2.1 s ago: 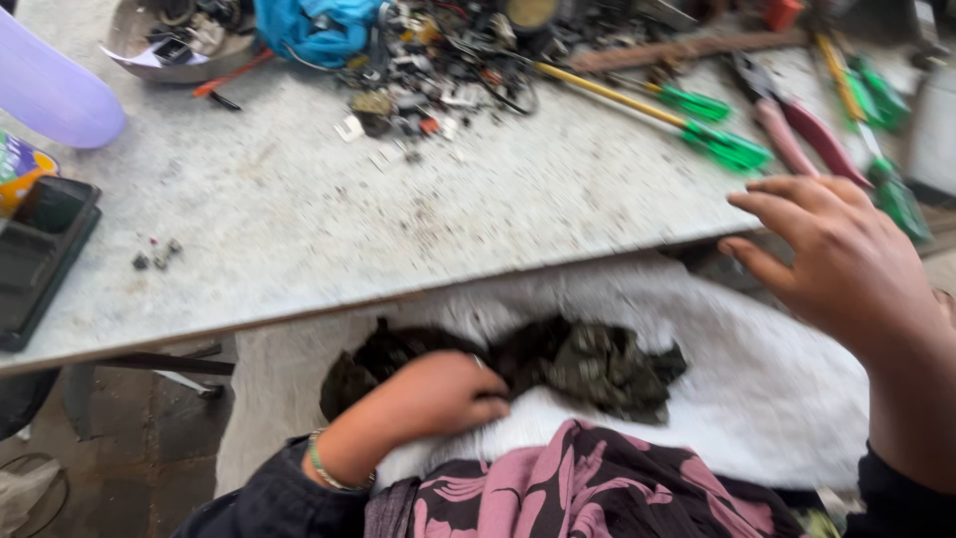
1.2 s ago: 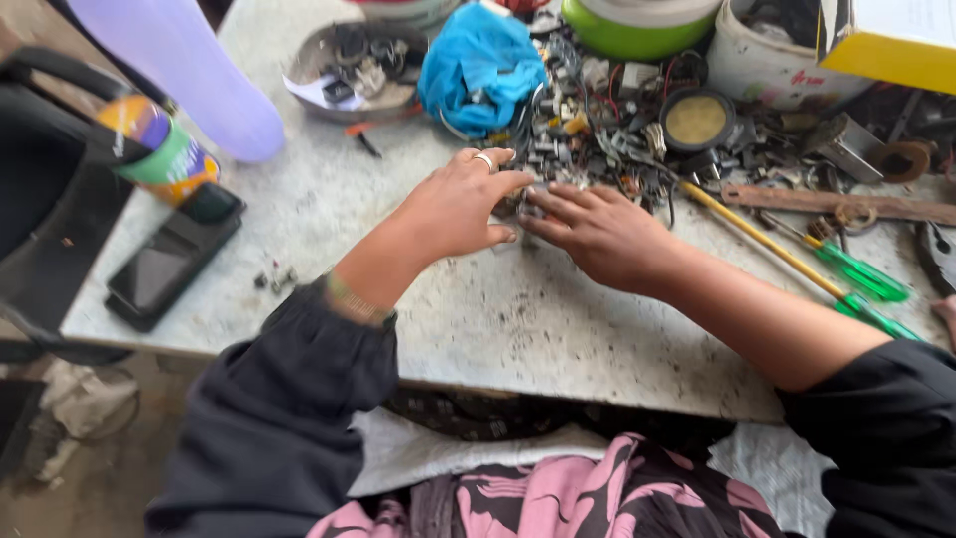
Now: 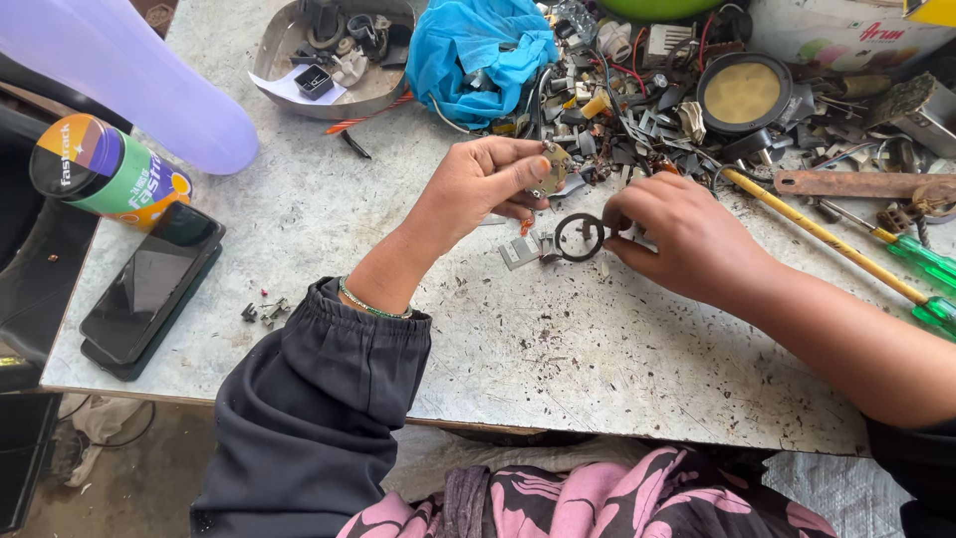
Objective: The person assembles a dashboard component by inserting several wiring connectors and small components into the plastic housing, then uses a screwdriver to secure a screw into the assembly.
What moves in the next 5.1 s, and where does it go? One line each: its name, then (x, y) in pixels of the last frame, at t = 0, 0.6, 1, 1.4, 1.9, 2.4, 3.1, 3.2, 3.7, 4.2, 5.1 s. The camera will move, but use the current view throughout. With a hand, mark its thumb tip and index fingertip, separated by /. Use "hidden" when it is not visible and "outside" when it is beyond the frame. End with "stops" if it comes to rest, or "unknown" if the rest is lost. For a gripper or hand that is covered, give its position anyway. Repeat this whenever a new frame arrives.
small olive-brass plate mechanism: (550, 169) (602, 221) (603, 214) (598, 217) (609, 221) (599, 229) (572, 199) (529, 165) (571, 219) (609, 267) (696, 350)
dark metal ring: (578, 236) (593, 268) (593, 268) (593, 268) (593, 268) (593, 268) (593, 268) (593, 268) (587, 263) hidden hidden
left hand: (541, 160)/(552, 152) (587, 204)/(588, 197) (583, 223)/(599, 183) (584, 226)/(599, 199) (575, 244)/(577, 251) (598, 253)/(612, 203) (577, 220)/(593, 179) (538, 180)/(544, 137) (437, 116)/(430, 108) (549, 213)/(544, 197) (532, 227)/(529, 216)
right hand: (612, 250)/(618, 223) (614, 227)/(606, 194) (624, 214)/(619, 209) (621, 224)/(610, 219) (613, 249)/(608, 178) (623, 236)/(616, 213) (602, 259)/(614, 152) (598, 268)/(594, 179) (593, 294)/(584, 268) (611, 272)/(609, 222) (581, 277)/(565, 247)

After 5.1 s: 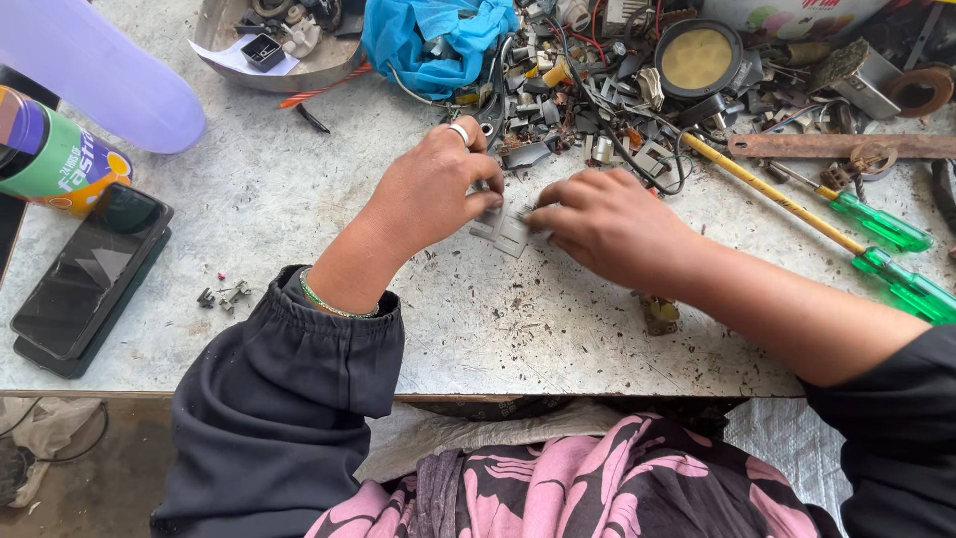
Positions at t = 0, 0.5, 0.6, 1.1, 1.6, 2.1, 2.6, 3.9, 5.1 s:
curved black plastic lever: (494, 112) (494, 112) (494, 112) (494, 112) (550, 221) (551, 246) (558, 191) (910, 403) (862, 518)
E-shaped metal plate: (502, 233) (515, 258) stops
left hand: (495, 201)/(492, 189) (545, 235)/(556, 209) (516, 183)/(526, 174) (480, 163)/(468, 116) (515, 218)/(535, 182) (519, 229)/(544, 210) (530, 195)/(531, 178) (545, 162)/(543, 129) outside/(776, 490)
right hand: (547, 248)/(530, 219) (574, 220)/(566, 199) (568, 223)/(562, 179) (585, 232)/(584, 212) (593, 235)/(554, 197) (577, 236)/(572, 217) (579, 222)/(565, 172) (892, 390)/(918, 393) outside/(881, 506)

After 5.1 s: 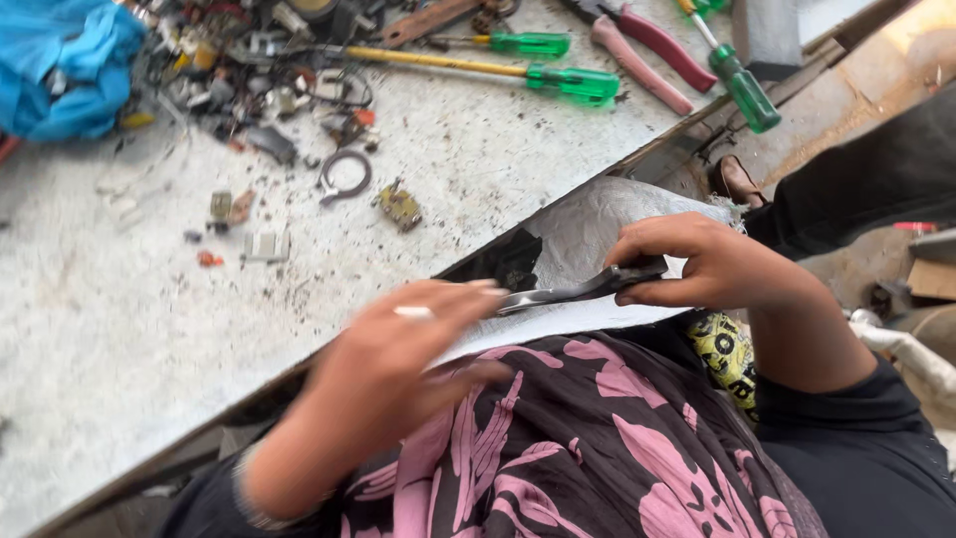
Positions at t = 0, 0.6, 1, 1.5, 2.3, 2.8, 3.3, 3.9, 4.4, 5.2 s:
small olive-brass plate mechanism: (399, 206) (399, 206) (399, 206) (399, 206) (399, 206) (399, 206) (399, 206) (399, 206) (396, 201) (389, 166)
curved black plastic lever: (586, 287) (568, 266) (452, 352) (180, 469) hidden hidden hidden hidden hidden hidden
white dashboard housing with wires: hidden hidden hidden hidden hidden hidden (365, 74) (365, 74) (407, 84) (191, 1)
left hand: (491, 380)/(480, 304) (512, 325)/(514, 315) (449, 382)/(444, 327) (167, 491)/(177, 469) (203, 378)/(210, 378) (209, 376)/(208, 372) (259, 372)/(257, 349) outside/(139, 457) (337, 59)/outside (100, 81)/outside
right hand: (631, 298)/(616, 270) (543, 312)/(520, 306) (520, 347)/(495, 321) (468, 332)/(433, 292) (510, 301)/(494, 268) (514, 300)/(491, 267) (473, 323)/(463, 296) (475, 276)/(441, 255) (431, 234)/(400, 212) (407, 258)/(363, 195)

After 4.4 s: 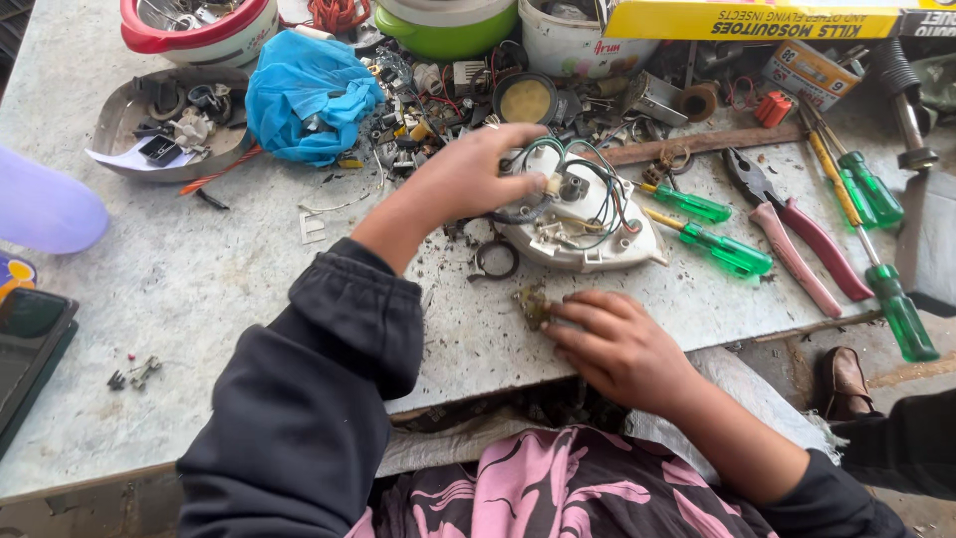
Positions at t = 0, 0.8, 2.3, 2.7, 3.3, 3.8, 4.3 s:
small olive-brass plate mechanism: (533, 306) (541, 278) hidden hidden hidden hidden (485, 251)
white dashboard housing with wires: (575, 214) (478, 130) (433, 265) stops
long yellow-shaft screwdriver with green handle: (687, 232) (687, 232) (687, 232) (687, 232) (639, 216) (642, 210) (634, 208)
left hand: (540, 185)/(540, 128) (409, 174)/(361, 76) (391, 268)/(361, 217) (398, 293)/(385, 207) (397, 289)/(399, 229) (401, 286)/(400, 233) (403, 280)/(397, 233)
right hand: (564, 351)/(545, 323) (540, 366)/(520, 297) (577, 224)/(555, 235) (485, 194)/(478, 242) (703, 230)/(696, 213) (723, 243)/(726, 226) (705, 240)/(701, 223)

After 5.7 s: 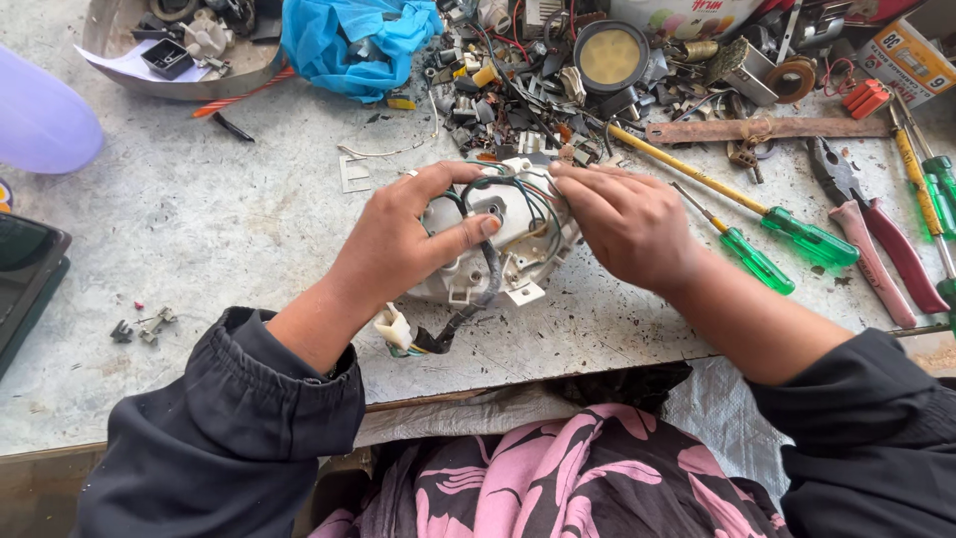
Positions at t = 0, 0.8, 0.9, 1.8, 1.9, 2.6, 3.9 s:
white dashboard housing with wires: (500, 227) (503, 265) (500, 261) (505, 270) (509, 275) (493, 260) (509, 250)
left hand: (493, 231)/(479, 184) (491, 241)/(499, 203) (491, 242)/(503, 203) (482, 199)/(496, 208) (484, 196)/(508, 210) (492, 200)/(478, 225) (531, 300)/(527, 212)
right hand: (577, 196)/(564, 179) (551, 190)/(532, 165) (538, 215)/(517, 184) (533, 212)/(526, 198) (527, 206)/(522, 194) (504, 306)/(501, 280) (509, 287)/(512, 270)

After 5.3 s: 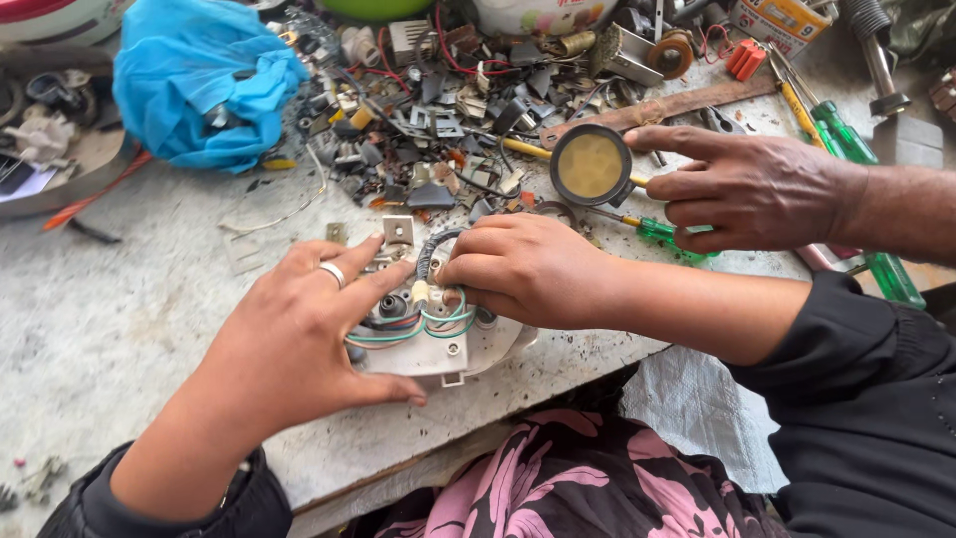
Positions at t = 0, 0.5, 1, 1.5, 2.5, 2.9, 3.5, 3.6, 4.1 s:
white dashboard housing with wires: (426, 311) (429, 306) (420, 309) (413, 307) stops
left hand: (418, 398)/(404, 263) (429, 382)/(418, 258) (430, 380)/(412, 256) (439, 376)/(401, 252) (442, 379)/(395, 258) (444, 379)/(391, 262) (449, 387)/(389, 262) (449, 390)/(390, 266) (446, 383)/(383, 258)
right hand: (471, 304)/(443, 280) (469, 281)/(464, 261) (485, 287)/(452, 264) (473, 285)/(443, 259) (463, 277)/(444, 260) (450, 235)/(455, 233) (462, 258)/(454, 209) (477, 279)/(477, 228) (499, 304)/(483, 273)

